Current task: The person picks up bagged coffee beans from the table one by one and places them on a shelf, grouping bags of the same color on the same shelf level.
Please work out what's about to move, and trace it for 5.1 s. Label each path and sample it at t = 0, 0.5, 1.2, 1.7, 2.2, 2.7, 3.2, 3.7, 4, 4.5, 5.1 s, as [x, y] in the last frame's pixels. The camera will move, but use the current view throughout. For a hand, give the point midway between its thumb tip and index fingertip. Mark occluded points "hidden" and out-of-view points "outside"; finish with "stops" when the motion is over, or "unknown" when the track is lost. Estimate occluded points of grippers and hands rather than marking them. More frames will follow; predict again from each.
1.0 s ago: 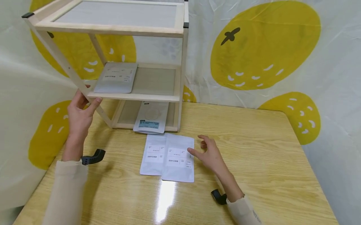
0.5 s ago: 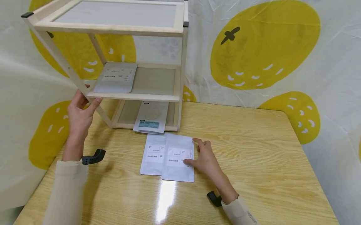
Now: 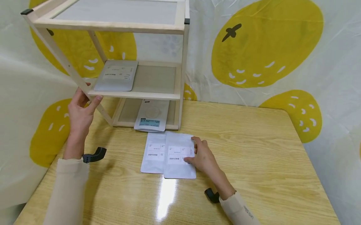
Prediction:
white coffee bean bag: [180, 155] [180, 155] [181, 155] [181, 157] [182, 157] [185, 152] [184, 149] [183, 149] [182, 144] [180, 138] [175, 128]
right hand: [191, 150] [191, 145] [191, 146] [191, 150] [193, 144] [193, 139] [190, 143] [188, 145] [188, 142] [186, 135] [181, 126]

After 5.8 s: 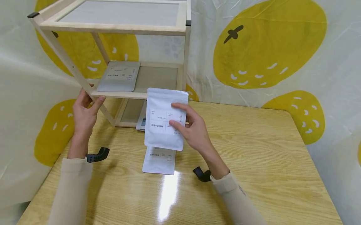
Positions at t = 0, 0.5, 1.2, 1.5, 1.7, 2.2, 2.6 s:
white coffee bean bag: [166, 119] [160, 112] [155, 101] [152, 96] [148, 91] [143, 78] [140, 74]
right hand: [174, 114] [166, 108] [162, 97] [159, 90] [156, 85] [153, 72] [149, 67]

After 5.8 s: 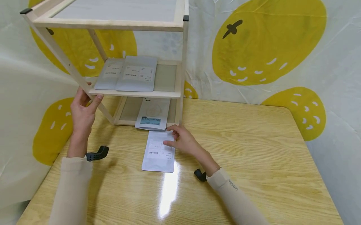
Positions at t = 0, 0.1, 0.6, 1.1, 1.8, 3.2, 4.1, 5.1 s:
white coffee bean bag: [160, 150] [160, 150] [161, 152] [164, 153] [166, 156] [158, 128] [151, 100] [159, 71]
right hand: [169, 137] [167, 141] [170, 148] [176, 141] [178, 150] [167, 125] [160, 93] [162, 65]

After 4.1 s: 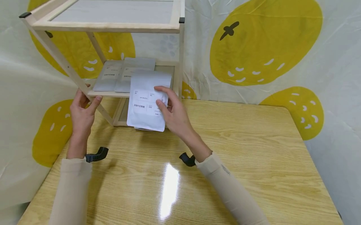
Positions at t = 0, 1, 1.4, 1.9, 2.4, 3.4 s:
white coffee bean bag: [149, 101] [157, 72] [157, 70] [156, 74] stops
right hand: [158, 94] [160, 66] [162, 67] [152, 76] [154, 87] [160, 98]

